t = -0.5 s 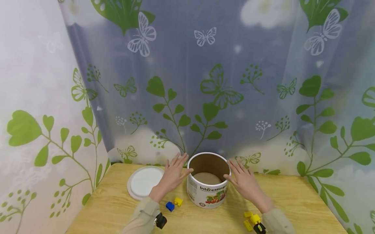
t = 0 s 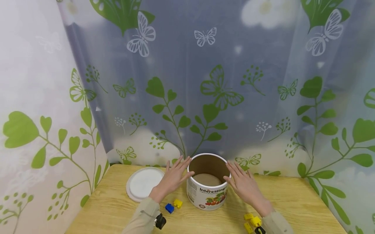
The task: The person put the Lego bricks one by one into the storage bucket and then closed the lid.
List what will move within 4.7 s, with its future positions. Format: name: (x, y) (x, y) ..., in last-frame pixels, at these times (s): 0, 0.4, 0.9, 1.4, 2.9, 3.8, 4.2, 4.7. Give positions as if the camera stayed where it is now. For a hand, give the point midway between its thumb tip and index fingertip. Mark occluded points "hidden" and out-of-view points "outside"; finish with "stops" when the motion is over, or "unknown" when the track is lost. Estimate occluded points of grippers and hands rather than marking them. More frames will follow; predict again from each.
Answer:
white cylindrical storage bucket: (207, 181) (208, 182) (210, 185) (211, 190) (213, 207) stops
left hand: (192, 163) (193, 164) (194, 166) (195, 171) (195, 188) (168, 180) (154, 192) (155, 202)

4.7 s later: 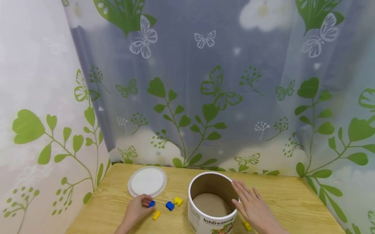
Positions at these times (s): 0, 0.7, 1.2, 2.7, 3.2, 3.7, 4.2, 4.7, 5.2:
narrow blue Lego brick: (152, 204) (161, 191) (174, 183) (211, 184) (211, 184) (225, 211) stops
left hand: (156, 200) (165, 188) (177, 181) (211, 181) (212, 181) (212, 176) (207, 170) (190, 172) (180, 188)

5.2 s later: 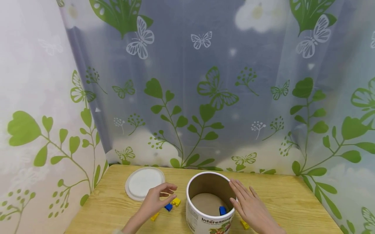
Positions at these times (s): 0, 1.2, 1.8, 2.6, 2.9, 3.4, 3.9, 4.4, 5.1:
blue Lego brick: hidden hidden (158, 228) (170, 193) (176, 186) (190, 178) (202, 179) (209, 184) (206, 207)
left hand: (178, 188) (165, 233) (166, 223) (175, 190) (181, 184) (194, 176) (205, 177) (212, 181) (212, 179)

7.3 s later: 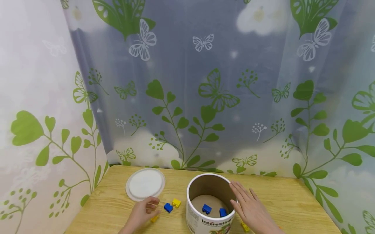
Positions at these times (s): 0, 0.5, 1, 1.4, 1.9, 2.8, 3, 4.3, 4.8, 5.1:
narrow yellow Lego brick: (155, 218) (154, 216) (156, 207) (162, 194) (170, 184) (201, 177) (206, 179) (210, 200) stops
left hand: (162, 202) (160, 211) (160, 203) (166, 192) (174, 181) (202, 175) (207, 177) (212, 177) (202, 168) (192, 168)

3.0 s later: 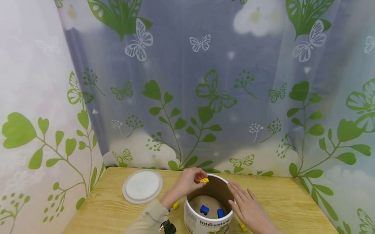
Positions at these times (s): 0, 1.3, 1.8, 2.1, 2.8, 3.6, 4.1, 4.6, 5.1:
narrow yellow Lego brick: (204, 180) (208, 201) stops
blue Lego brick: (166, 209) (166, 209) (166, 209) (166, 209) (166, 209) (166, 208) (166, 207) (166, 193) (173, 180)
left hand: (205, 178) (209, 178) (199, 169) (190, 169) (175, 187) (171, 204) (170, 203) (171, 189) (176, 177)

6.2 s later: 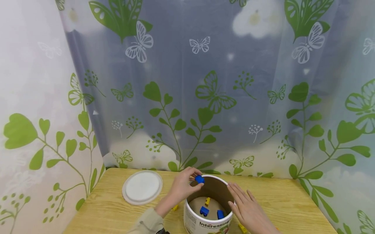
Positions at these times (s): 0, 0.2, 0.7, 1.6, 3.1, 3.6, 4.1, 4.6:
blue Lego brick: (199, 179) (203, 183) (204, 186) (206, 201) stops
yellow Lego brick: (175, 207) (175, 207) (175, 207) (175, 207) (174, 206) (173, 202) (171, 190) (174, 186)
left hand: (202, 177) (205, 180) (206, 183) (194, 171) (177, 203) (177, 198) (176, 187) (179, 183)

